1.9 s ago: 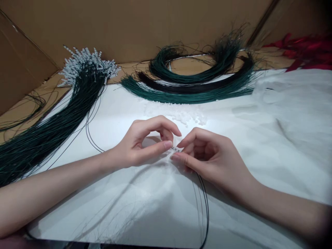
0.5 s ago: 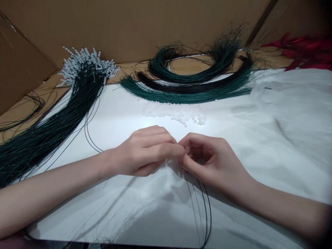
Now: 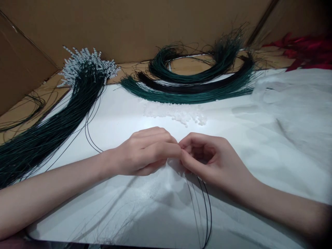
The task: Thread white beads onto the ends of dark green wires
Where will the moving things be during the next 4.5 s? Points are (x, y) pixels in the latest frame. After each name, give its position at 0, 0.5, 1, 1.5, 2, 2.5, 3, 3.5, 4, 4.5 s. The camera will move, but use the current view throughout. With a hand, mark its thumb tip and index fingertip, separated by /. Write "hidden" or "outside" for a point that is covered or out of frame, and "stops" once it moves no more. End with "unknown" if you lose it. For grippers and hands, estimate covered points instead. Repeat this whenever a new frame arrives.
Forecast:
dark green wire pair with white beads: (208, 201) (207, 199) (205, 198) (199, 197) (201, 199) (204, 203) (205, 205) (204, 202) (203, 202) (204, 205)
left hand: (170, 158)/(178, 162) (170, 152)/(177, 152) (171, 150)/(177, 147) (166, 148)/(172, 138) (169, 154)/(176, 142) (170, 151)/(179, 142) (172, 152)/(181, 148) (177, 141)/(174, 144) (179, 140)/(173, 152) (179, 143)/(166, 158)
right hand: (179, 155)/(180, 160) (176, 152)/(177, 158) (173, 152)/(180, 146) (183, 159)/(187, 147) (181, 149)/(183, 149) (176, 156)/(182, 165) (178, 156)/(184, 165) (177, 151)/(178, 161) (172, 156)/(181, 152) (170, 157)/(186, 145)

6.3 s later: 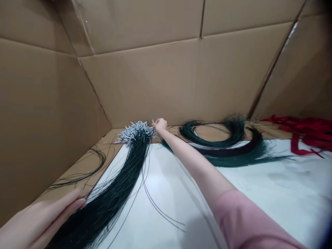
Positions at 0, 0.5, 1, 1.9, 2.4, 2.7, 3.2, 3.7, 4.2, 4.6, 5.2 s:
pair of dark green wires: hidden hidden hidden hidden hidden hidden hidden (228, 150) (225, 146) (224, 156) (226, 174)
right hand: (154, 122)/(156, 121) (150, 123)/(152, 122) (182, 153)/(179, 150) outside/(220, 248) outside outside/(219, 248) outside outside/(218, 246) (237, 217)/(225, 209) (245, 144)/(238, 147) (263, 153)/(254, 161)

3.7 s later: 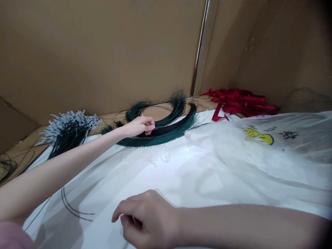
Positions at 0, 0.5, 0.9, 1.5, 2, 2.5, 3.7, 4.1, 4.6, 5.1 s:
pair of dark green wires: (155, 129) (142, 127) (132, 138) (126, 157) (123, 158) (121, 159) (122, 158) (120, 163) (129, 148) (130, 167)
left hand: (156, 128)/(151, 129) (141, 123)/(136, 126) (116, 141)/(113, 145) (94, 164)/(91, 169) (92, 165)/(87, 172) (89, 165)/(84, 173) (104, 162)/(101, 168) (113, 165)/(111, 169) (92, 156)/(97, 160) (129, 171)/(130, 173)
right hand: (126, 226)/(112, 224) (130, 194)/(121, 190) (155, 121)/(149, 125) (148, 130)/(147, 138) (144, 141)/(142, 152) (147, 142)/(145, 153) (138, 148)/(135, 158) (123, 159)/(124, 168) (147, 130)/(150, 134) (127, 151)/(128, 153)

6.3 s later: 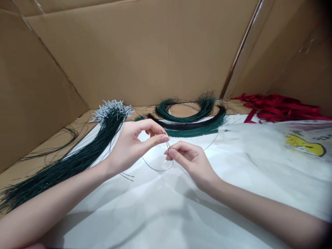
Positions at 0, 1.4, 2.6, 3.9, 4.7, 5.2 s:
pair of dark green wires: (167, 169) (182, 179) (180, 174) stops
small white bead: hidden (166, 145) (174, 162) (173, 164) (173, 164) (173, 168)
left hand: (168, 136)/(163, 140) (166, 144)/(164, 147) (175, 164)/(172, 165) (174, 164)/(173, 162) (174, 165)/(171, 161) (173, 167)/(173, 165)
right hand: (168, 150)/(168, 156) (176, 161)/(177, 168) (178, 164)/(179, 170) (180, 167)/(180, 174) (180, 168)/(181, 176) (181, 172)/(183, 179)

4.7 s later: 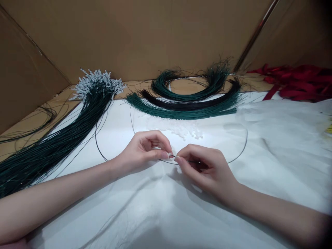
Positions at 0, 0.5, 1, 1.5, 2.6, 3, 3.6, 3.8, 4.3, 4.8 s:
small white bead: (171, 155) (170, 158) (171, 158) (171, 160) (171, 160) (171, 159) (172, 160) (173, 160) (172, 157) (177, 159)
left hand: (172, 156)/(169, 151) (171, 158)/(170, 155) (170, 159)/(173, 154) (171, 161)/(174, 154) (170, 162)/(175, 155) (171, 162)/(175, 154) (172, 163)/(175, 153) (173, 163)/(177, 153) (170, 160)/(174, 153) (170, 156)/(172, 149)

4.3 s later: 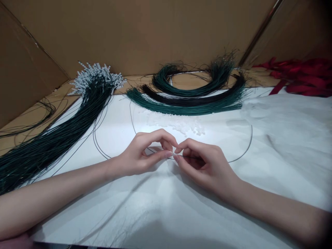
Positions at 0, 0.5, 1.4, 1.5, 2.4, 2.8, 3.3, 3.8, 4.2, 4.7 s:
small white bead: (174, 154) (179, 155) (188, 158) (189, 157) hidden hidden hidden hidden hidden hidden
small white bead: hidden hidden (175, 128) (174, 135) (172, 151) (172, 150) (172, 150) (172, 151) stops
left hand: (172, 156)/(175, 149) (171, 153)/(174, 145) (172, 127)/(172, 130) (173, 134)/(173, 136) (174, 151)/(172, 147) (174, 152)/(172, 146) (174, 152)/(171, 147) (173, 151)/(172, 149) (173, 152)/(172, 152) (173, 154)/(173, 148)

